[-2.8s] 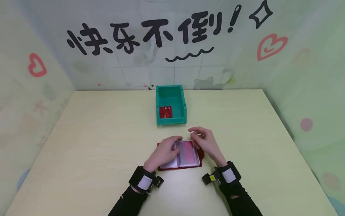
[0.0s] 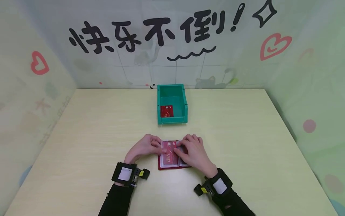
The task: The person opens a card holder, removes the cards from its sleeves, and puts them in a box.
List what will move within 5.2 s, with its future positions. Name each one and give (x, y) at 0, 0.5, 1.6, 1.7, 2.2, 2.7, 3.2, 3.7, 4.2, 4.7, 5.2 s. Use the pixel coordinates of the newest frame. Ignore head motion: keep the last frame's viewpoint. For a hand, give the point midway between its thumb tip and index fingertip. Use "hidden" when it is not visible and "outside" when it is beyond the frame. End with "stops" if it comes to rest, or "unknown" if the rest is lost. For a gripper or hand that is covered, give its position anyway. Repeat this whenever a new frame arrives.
red VIP card: (170, 153) (171, 154) (181, 152) (183, 151) (182, 122) (172, 108) (166, 109) (166, 111) stops
left hand: (164, 147) (163, 149) (163, 149) (164, 149) (163, 149) (164, 149) (163, 149) (164, 149) (164, 147) (178, 143) (178, 142)
right hand: (173, 148) (173, 147) (183, 143) (184, 141) (182, 115) (172, 99) (166, 103) (166, 111) (166, 108) (186, 123) (188, 137)

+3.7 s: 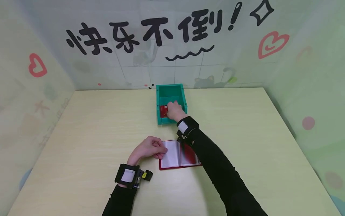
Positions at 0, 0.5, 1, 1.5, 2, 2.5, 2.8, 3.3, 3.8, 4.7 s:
red VIP card: (188, 154) (188, 154) (188, 154) (188, 154) (187, 152) (186, 151) (182, 151) (171, 153) stops
left hand: (163, 149) (164, 147) (178, 143) (178, 141) (177, 140) (177, 141) (177, 139) (167, 143) (165, 147) (165, 147)
right hand: (166, 111) (166, 108) (185, 123) (188, 137) (189, 137) (187, 139) (183, 142) (178, 146) stops

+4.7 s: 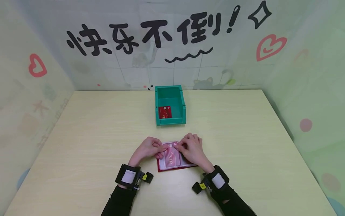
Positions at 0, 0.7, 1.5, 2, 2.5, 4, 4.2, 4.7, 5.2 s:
red VIP card: (172, 155) (175, 154) (182, 151) (186, 136) (177, 117) (165, 114) stops
left hand: (163, 148) (163, 147) (164, 146) (164, 147) (164, 147) (165, 148) (165, 148) (164, 144) (178, 144)
right hand: (175, 146) (178, 145) (182, 145) (185, 131) (177, 111) (165, 114) (165, 114) (170, 115) (188, 134)

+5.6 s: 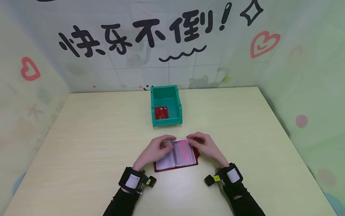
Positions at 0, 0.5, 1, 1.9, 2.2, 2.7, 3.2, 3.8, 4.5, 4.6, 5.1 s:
red VIP card: (183, 152) (174, 152) (167, 153) (167, 155) (166, 155) (166, 154) (167, 154) (170, 154) (181, 149) (183, 144) (173, 117)
left hand: (172, 142) (170, 139) (165, 142) (160, 149) stops
right hand: (185, 139) (183, 141) (177, 148) (170, 149) (171, 148) (171, 146) (171, 145) (175, 144) (181, 139) (182, 136) (172, 108)

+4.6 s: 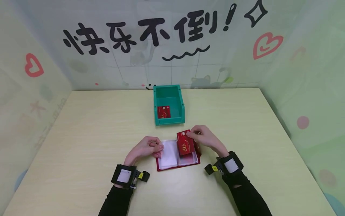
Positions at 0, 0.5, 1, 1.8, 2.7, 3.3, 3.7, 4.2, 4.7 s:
red VIP card: (185, 143) (176, 116) (165, 107) (163, 112) stops
red VIP card: hidden (185, 152) (185, 152) (185, 152) (185, 152) (185, 152) (185, 151) (182, 150) (175, 150)
left hand: (161, 147) (161, 147) (161, 147) (161, 146) (175, 142) (171, 139) stops
right hand: (185, 135) (175, 107) (165, 100) (163, 111) (184, 126) (185, 136) (184, 137) (181, 134) (174, 142)

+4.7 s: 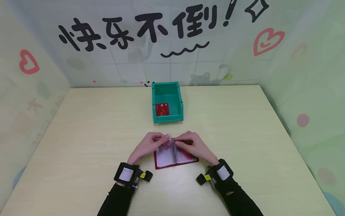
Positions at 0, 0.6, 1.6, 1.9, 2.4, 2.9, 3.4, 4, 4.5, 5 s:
red VIP card: (173, 149) (167, 152) (168, 152) (172, 151) (178, 150) (179, 130) (170, 112) (162, 106) (161, 109) (161, 110)
left hand: (168, 139) (161, 144) stops
right hand: (173, 141) (170, 145) (170, 147) (174, 146) (179, 143) (179, 128) (170, 108) (164, 100) (162, 107) (162, 109)

